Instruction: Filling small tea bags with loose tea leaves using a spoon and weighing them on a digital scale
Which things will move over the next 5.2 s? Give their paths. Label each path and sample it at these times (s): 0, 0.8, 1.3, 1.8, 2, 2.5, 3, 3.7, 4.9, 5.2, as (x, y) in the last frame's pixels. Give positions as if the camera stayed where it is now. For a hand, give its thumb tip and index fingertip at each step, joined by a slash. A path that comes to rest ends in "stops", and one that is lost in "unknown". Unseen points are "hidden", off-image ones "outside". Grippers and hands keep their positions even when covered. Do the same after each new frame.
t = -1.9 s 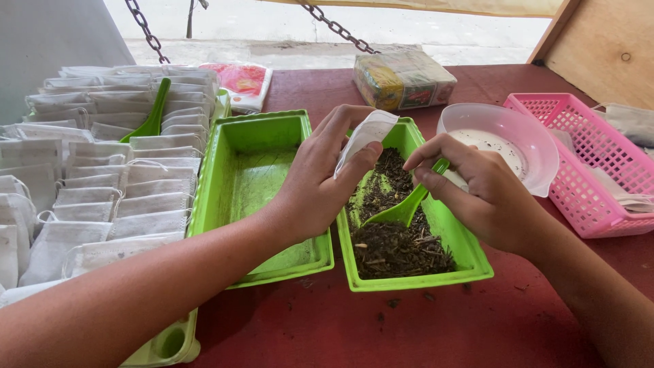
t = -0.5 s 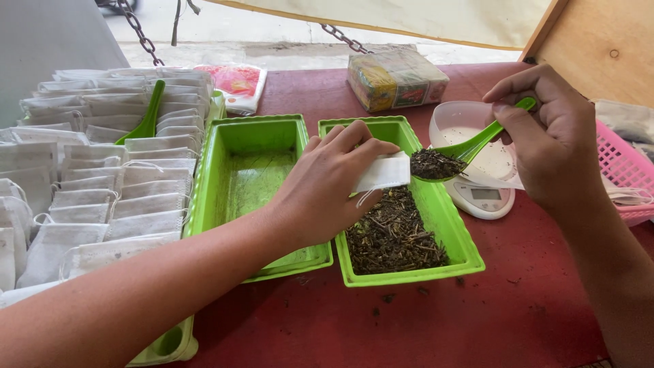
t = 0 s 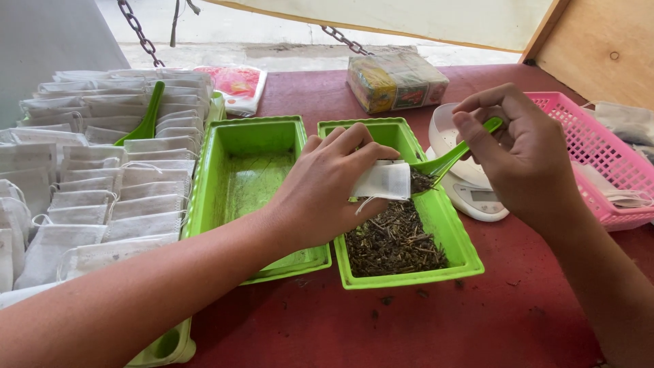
green plastic spoon: (447, 162) (418, 143) (415, 133) (423, 131) (397, 165) (391, 188) (380, 201) stops
white drawstring tea bag: (381, 181) (372, 168) (364, 163) (347, 146) (349, 153) (368, 161) (389, 156) (381, 133) (403, 137) (405, 130)
left hand: (386, 206)/(397, 157) (396, 191)/(380, 164) (382, 176)/(387, 150) (357, 144)/(350, 168) (360, 139)/(368, 115) (357, 145)/(371, 112) (394, 166)/(382, 114) (387, 169)/(389, 151) (392, 170)/(379, 172) (393, 174)/(387, 161)
right hand: (460, 122)/(461, 116) (425, 151)/(440, 138) (442, 144)/(467, 152) (448, 136)/(465, 137) (419, 169)/(426, 163) (421, 180)/(410, 173) (400, 191)/(401, 171) (412, 171)/(413, 119) (406, 179)/(401, 150) (410, 169)/(399, 147)

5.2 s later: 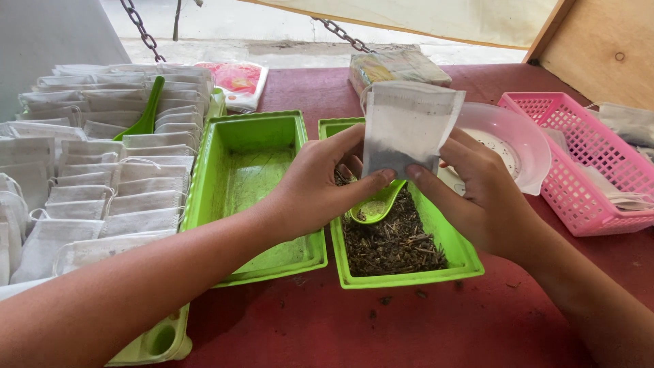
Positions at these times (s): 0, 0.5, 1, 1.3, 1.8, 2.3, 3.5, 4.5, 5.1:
white drawstring tea bag: (407, 131) (411, 131) (406, 139) (396, 131) (397, 132) (401, 146) (399, 130) (402, 145) (409, 142)
left hand: (394, 175)/(388, 161) (386, 171)/(373, 172) (391, 182)/(371, 182) (388, 175)/(377, 177) (390, 170)/(370, 179) (392, 180)/(360, 191) (388, 178)/(379, 172) (395, 186)/(387, 183) (387, 186)/(385, 173)
right hand: (412, 170)/(400, 148) (403, 181)/(402, 165) (404, 185)/(398, 153) (412, 170)/(411, 173) (416, 170)/(414, 166) (416, 171)/(415, 177) (420, 164)/(418, 166) (406, 186)/(406, 175) (408, 183)/(404, 158)

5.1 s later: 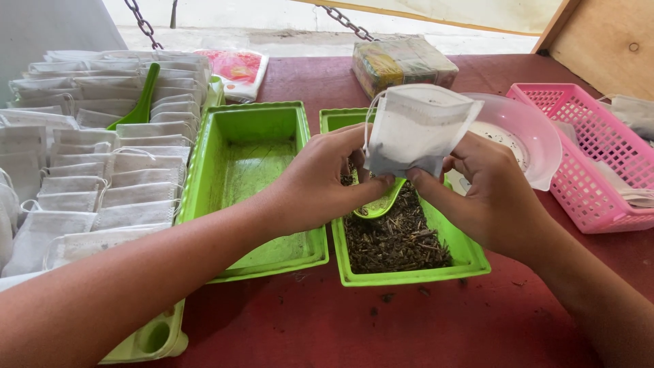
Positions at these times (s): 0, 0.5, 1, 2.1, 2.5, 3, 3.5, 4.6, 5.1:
white drawstring tea bag: (416, 132) (419, 127) (415, 122) (407, 129) (405, 131) (403, 133) (403, 127) (402, 142) (402, 137)
left hand: (391, 179)/(389, 165) (398, 172)/(378, 173) (390, 169)/(382, 167) (394, 174)/(375, 169) (391, 176)/(383, 164) (402, 184)/(388, 168) (386, 175)/(379, 171) (381, 184)/(367, 179) (381, 181)/(368, 176)
right hand: (413, 175)/(410, 149) (412, 186)/(405, 147) (415, 177)/(410, 128) (410, 179)/(413, 150) (406, 183)/(409, 153) (409, 178)/(412, 158) (417, 171)/(418, 155) (405, 183)/(399, 145) (409, 178)/(401, 145)

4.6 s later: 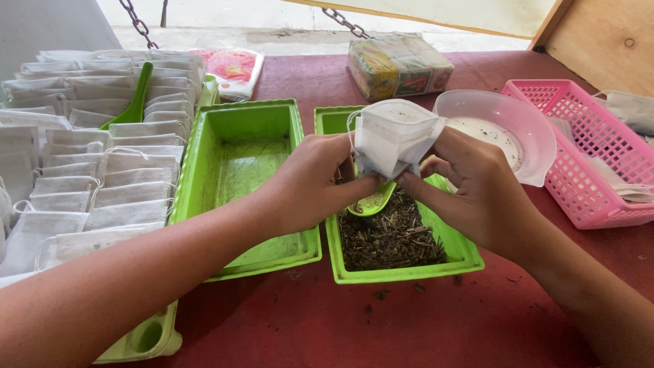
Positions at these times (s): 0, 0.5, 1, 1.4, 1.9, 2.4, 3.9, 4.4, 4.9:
white drawstring tea bag: (394, 139) (394, 134) (399, 135) (404, 125) (404, 145) (400, 135) (529, 92) (494, 120) (490, 126)
left hand: (374, 182)/(360, 176) (374, 178)/(362, 173) (372, 178)/(373, 172) (373, 172)/(380, 154) (383, 185)/(386, 163) (391, 174)/(375, 171) (515, 94)/(497, 85) (480, 84)/(472, 70) (478, 74)/(464, 87)
right hand: (397, 179)/(391, 142) (402, 175)/(393, 142) (401, 171)/(396, 137) (412, 162)/(403, 139) (397, 171)/(403, 144) (407, 171)/(399, 126) (531, 87)/(555, 92) (506, 123)/(511, 100) (531, 102)/(537, 91)

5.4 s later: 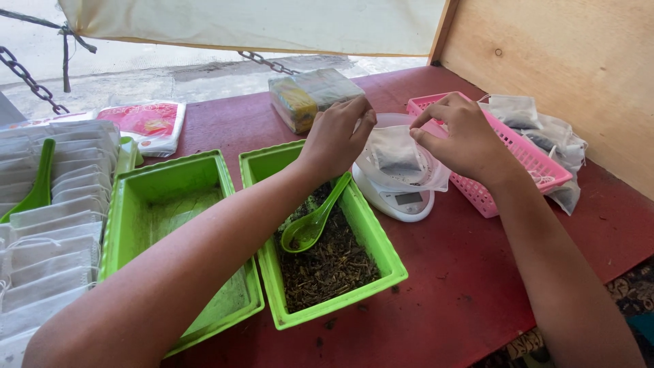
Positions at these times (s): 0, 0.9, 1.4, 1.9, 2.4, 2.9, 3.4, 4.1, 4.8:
white drawstring tea bag: (394, 150) (394, 150) (394, 150) (394, 150) (394, 150) (394, 150) (393, 138) (325, 132) outside
left hand: (376, 112)/(371, 119) (382, 112)/(377, 119) (383, 114)/(376, 122) (383, 116)/(378, 133) (385, 119)/(377, 134) (385, 114)/(381, 153) (388, 115)/(374, 100) (298, 115)/(293, 113) outside
right hand: (414, 137)/(416, 130) (412, 139)/(413, 132) (412, 144)/(414, 136) (411, 144)/(413, 141) (409, 153)/(414, 148) (407, 158)/(411, 151) (410, 130)/(411, 126) (361, 140)/(352, 136) outside

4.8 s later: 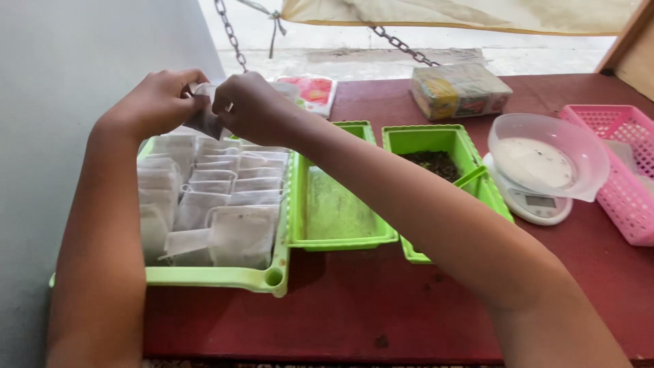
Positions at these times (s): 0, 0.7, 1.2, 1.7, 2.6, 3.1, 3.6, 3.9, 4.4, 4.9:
white drawstring tea bag: (206, 112) (184, 139) hidden hidden (195, 139) stops
white drawstring tea bag: hidden hidden hidden hidden (653, 95) (449, 142) (426, 172) (430, 159) stops
left hand: (201, 102)/(202, 104) (170, 144)/(166, 124) (297, 109)/(302, 82) (587, 120)/(579, 116) (564, 110)/(568, 98) (426, 148)/(433, 108) (435, 153)/(437, 153) (432, 146)/(429, 156) (425, 144)/(414, 108) (403, 190)/(439, 125)
right hand: (223, 112)/(222, 122) (227, 113)/(224, 114) (600, 91)/(602, 94) (622, 170)/(604, 157) outside (497, 141)/(494, 132) (459, 167)/(463, 166) (449, 172)/(444, 168) (465, 170)/(448, 156) (453, 178)/(451, 160)

